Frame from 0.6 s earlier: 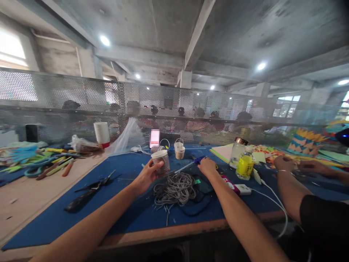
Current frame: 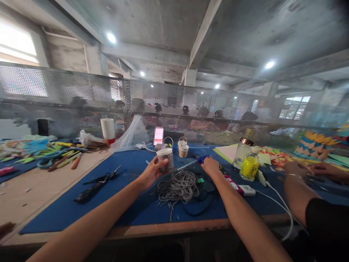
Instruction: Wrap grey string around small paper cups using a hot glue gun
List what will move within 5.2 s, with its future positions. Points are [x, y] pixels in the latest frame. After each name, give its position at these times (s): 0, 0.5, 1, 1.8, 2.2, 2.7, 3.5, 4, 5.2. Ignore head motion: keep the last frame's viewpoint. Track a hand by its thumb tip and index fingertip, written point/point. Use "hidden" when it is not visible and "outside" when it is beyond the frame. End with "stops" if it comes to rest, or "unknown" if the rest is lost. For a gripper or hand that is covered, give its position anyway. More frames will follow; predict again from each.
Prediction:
small white paper cup partly wrapped in string: [165, 159] [165, 158] [159, 157] [151, 160] [152, 161] [156, 164] stops
left hand: [168, 160]/[168, 156] [168, 159]/[167, 156] [161, 158]/[162, 155] [152, 160]/[154, 156] [153, 161]/[156, 157] [157, 164]/[160, 160] [156, 162]/[160, 160] [158, 166]/[159, 163] [159, 171]/[153, 162]

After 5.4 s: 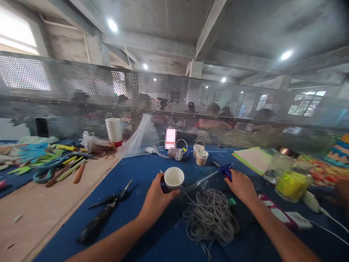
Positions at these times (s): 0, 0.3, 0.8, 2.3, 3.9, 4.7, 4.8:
small white paper cup partly wrapped in string: [173, 180] [174, 185] [170, 186] [176, 180] [140, 171] [137, 168] [137, 168]
blue hot glue gun: [226, 170] [226, 171] [227, 172] [226, 169] hidden [158, 179] [158, 180]
left hand: [178, 190]/[170, 177] [174, 195]/[169, 180] [170, 194]/[165, 181] [181, 191]/[174, 177] [139, 176]/[144, 165] [138, 174]/[143, 162] [138, 174]/[143, 163]

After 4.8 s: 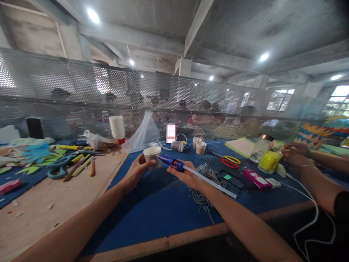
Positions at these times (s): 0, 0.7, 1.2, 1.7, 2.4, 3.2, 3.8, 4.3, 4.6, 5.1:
blue hot glue gun: [173, 162] [169, 167] [163, 174] [171, 163] stops
right hand: [168, 170]/[171, 172] [164, 177]/[163, 174] [160, 185]/[159, 180] [167, 170]/[171, 169] [166, 171]/[172, 172] stops

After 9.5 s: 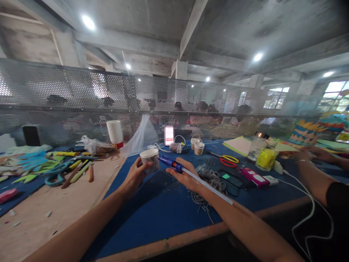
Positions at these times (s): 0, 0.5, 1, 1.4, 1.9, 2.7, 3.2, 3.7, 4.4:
blue hot glue gun: [172, 164] [172, 163] [173, 161] [180, 152] [198, 148] [199, 154] [197, 159] stops
right hand: [167, 170]/[177, 172] [168, 169]/[177, 172] [168, 168]/[176, 170] [177, 158]/[180, 158] [196, 154]/[201, 152] [199, 161]/[203, 157] [198, 162]/[203, 158] [154, 168]/[159, 160] [164, 159]/[165, 161]

